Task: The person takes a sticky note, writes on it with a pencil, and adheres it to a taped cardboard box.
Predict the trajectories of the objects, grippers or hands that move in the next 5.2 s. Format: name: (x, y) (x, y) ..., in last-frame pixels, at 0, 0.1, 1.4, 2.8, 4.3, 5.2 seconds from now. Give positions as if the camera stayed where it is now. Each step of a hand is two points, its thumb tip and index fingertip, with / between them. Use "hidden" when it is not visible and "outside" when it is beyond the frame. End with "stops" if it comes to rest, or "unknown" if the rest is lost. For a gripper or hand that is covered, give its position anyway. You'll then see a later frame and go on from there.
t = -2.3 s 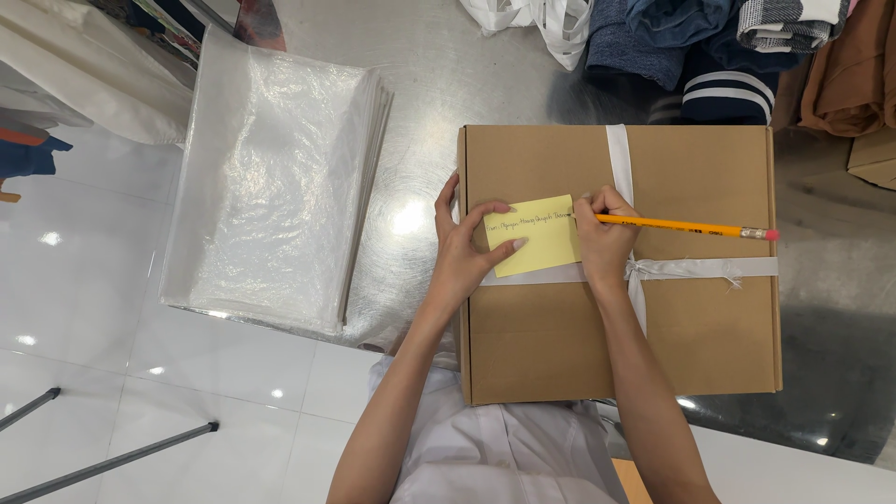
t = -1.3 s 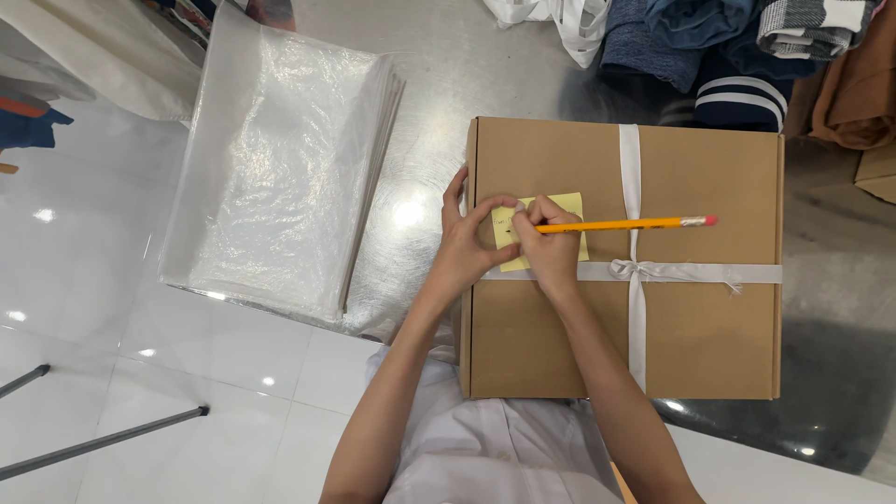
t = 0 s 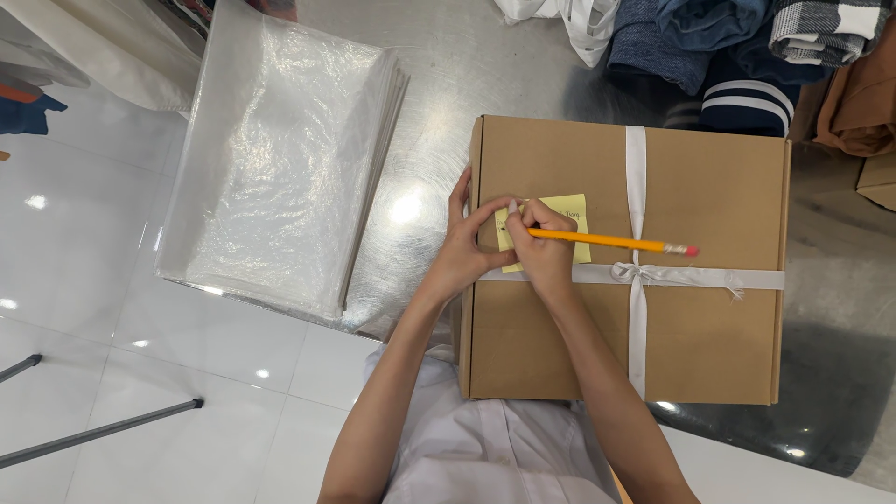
orange pencil with pink eraser: (602, 239) (605, 236) (627, 229) (610, 251) (608, 236) (614, 232)

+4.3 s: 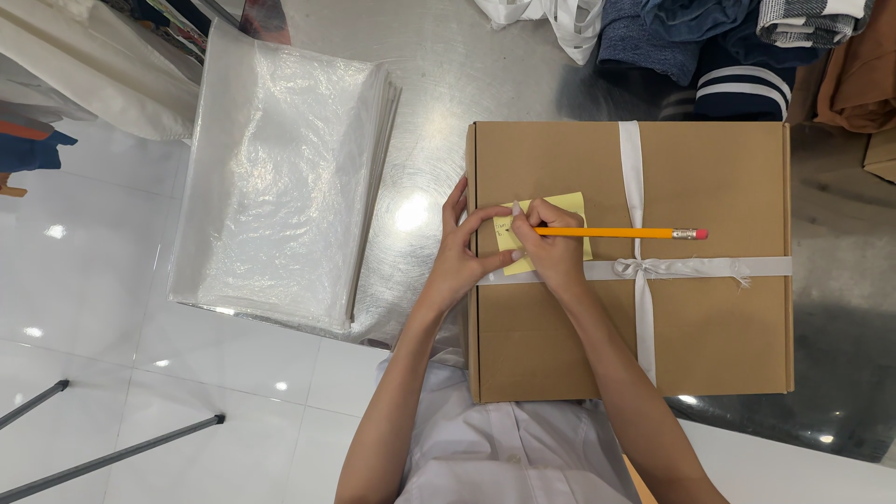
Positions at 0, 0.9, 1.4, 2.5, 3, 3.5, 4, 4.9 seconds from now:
orange pencil with pink eraser: (608, 232) (613, 228) (611, 229) (617, 233) (619, 234) (622, 231) (640, 224) (632, 225)
right hand: (517, 212)/(531, 238) (526, 218)/(541, 239) (526, 222)/(540, 242) (533, 214)/(546, 237) (535, 216)/(546, 239) (539, 218)/(551, 238) stops

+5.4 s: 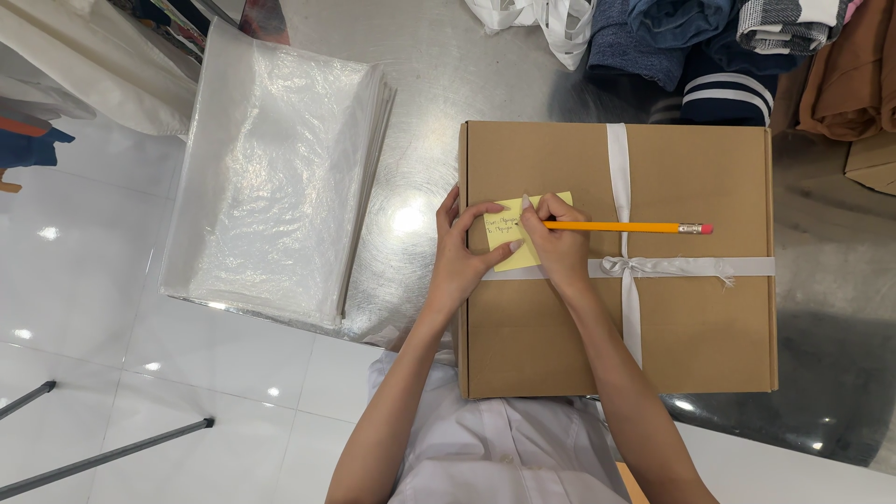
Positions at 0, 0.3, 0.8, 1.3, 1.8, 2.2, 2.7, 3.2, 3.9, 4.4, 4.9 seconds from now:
orange pencil with pink eraser: (616, 227) (613, 226) (615, 230) (618, 227) (621, 226) (623, 228) (635, 225) (626, 228) (633, 225) stops
right hand: (527, 206)/(541, 230) (530, 212)/(540, 233) (533, 210)/(545, 232) (535, 209)/(547, 233) (537, 213)/(549, 232) (541, 211)/(551, 232) (547, 208)/(556, 231) (542, 211)/(553, 232) (549, 209)/(556, 230) stops

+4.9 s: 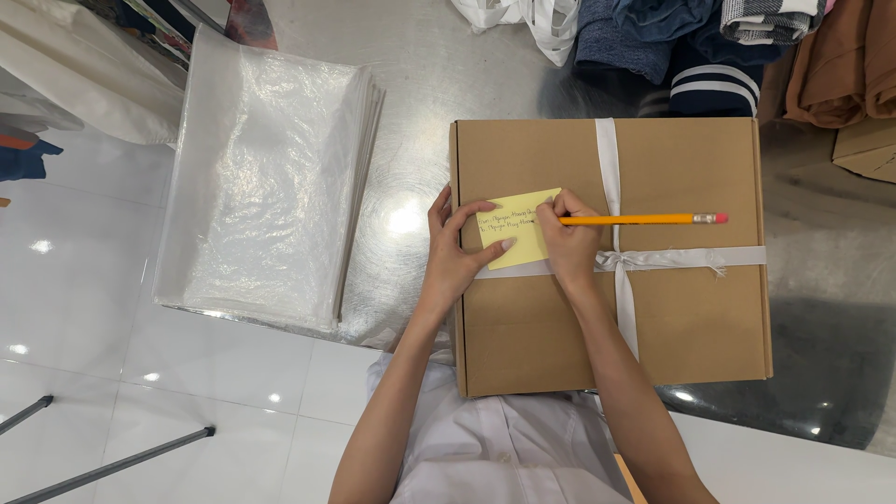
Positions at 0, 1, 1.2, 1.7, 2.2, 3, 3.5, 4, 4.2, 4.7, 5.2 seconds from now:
yellow sticky note: (524, 228) (523, 228) (523, 227) (475, 219) (410, 188) (491, 190) (704, 220) (689, 183) (673, 210) (673, 235) (675, 238)
orange pencil with pink eraser: (630, 220) (654, 219) (668, 217) (539, 134) (434, 60) (400, 52) stops
left hand: (516, 245)/(493, 205) (513, 245)/(492, 207) (512, 247)/(492, 206) (467, 222)/(448, 193) (402, 219)/(364, 174) (476, 222)/(441, 148) (668, 221)/(660, 196) (668, 254)/(646, 248) (647, 253)/(639, 252) (645, 248)/(631, 252) (654, 257)/(636, 249)
right hand: (547, 207)/(554, 226) (557, 200)/(570, 221) (563, 196)/(580, 212) (576, 76)/(565, 63) (472, 75)/(474, 76) (502, 168)/(485, 140) (743, 219)/(756, 203) (727, 179)/(740, 166) (703, 198)/(715, 182) (706, 228)/(713, 206) (709, 233)/(714, 209)

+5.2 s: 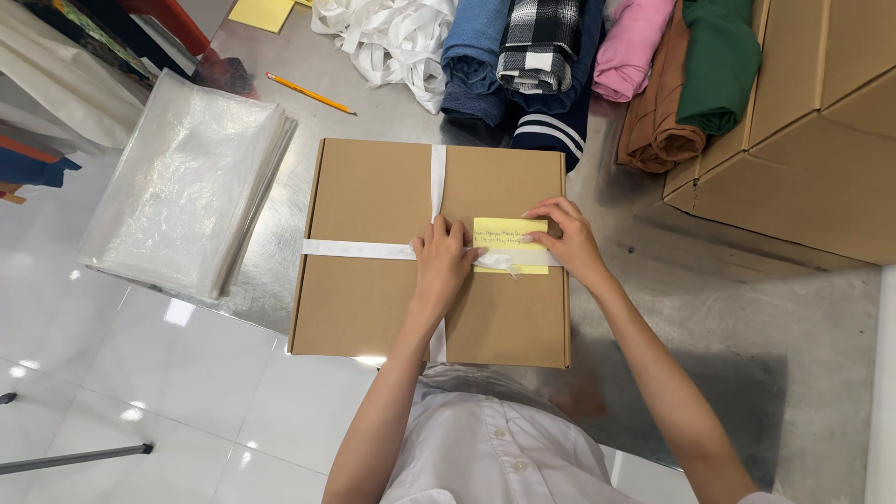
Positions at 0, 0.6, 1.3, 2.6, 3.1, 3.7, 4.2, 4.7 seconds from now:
yellow sticky note: (510, 245) (510, 249) (511, 252) (513, 256) (512, 256) (501, 265) stops
cardboard box tied with white ribbon: (435, 248) (435, 248) (435, 248) (435, 248) (435, 248) (435, 248) (436, 253) (430, 269)
left hand: (480, 255)/(463, 247) (481, 257)/(465, 246) (483, 255)/(474, 226) (484, 248)/(492, 227) (457, 253)/(483, 225) (425, 246)/(441, 218) (346, 235)/(320, 215) (330, 235)/(316, 216)
right hand: (523, 236)/(526, 216) (532, 221)/(552, 195) (563, 212)/(566, 202) (540, 252)/(565, 230) (539, 250)/(564, 229) (550, 246)/(567, 230) (548, 271)/(562, 271) (527, 317)/(529, 325)

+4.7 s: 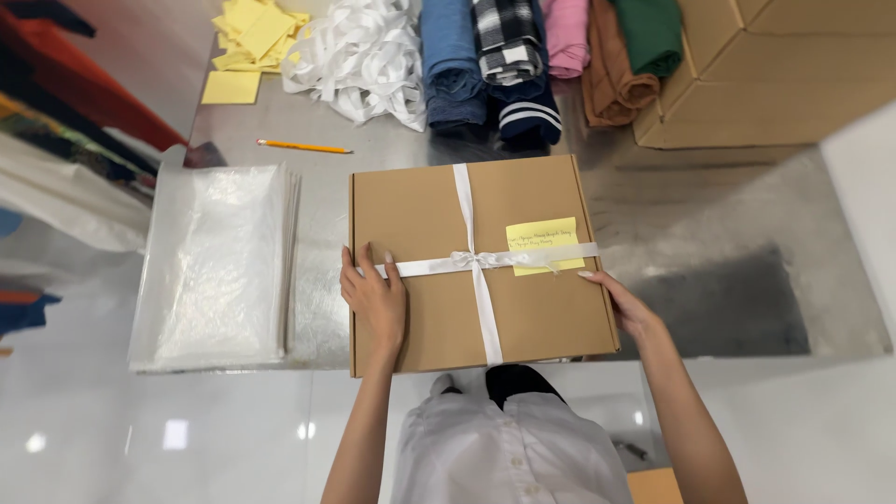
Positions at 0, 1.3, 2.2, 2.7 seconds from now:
cardboard box tied with white ribbon: (479, 260) (811, 284) (835, 246) (851, 246)
left hand: (386, 258)/(367, 246) (698, 217)/(664, 187) (754, 233)/(706, 225) (761, 253)/(724, 231)
right hand: (580, 269)/(576, 283) (887, 398)/(846, 377) (872, 328)/(814, 329) (895, 338)/(840, 350)

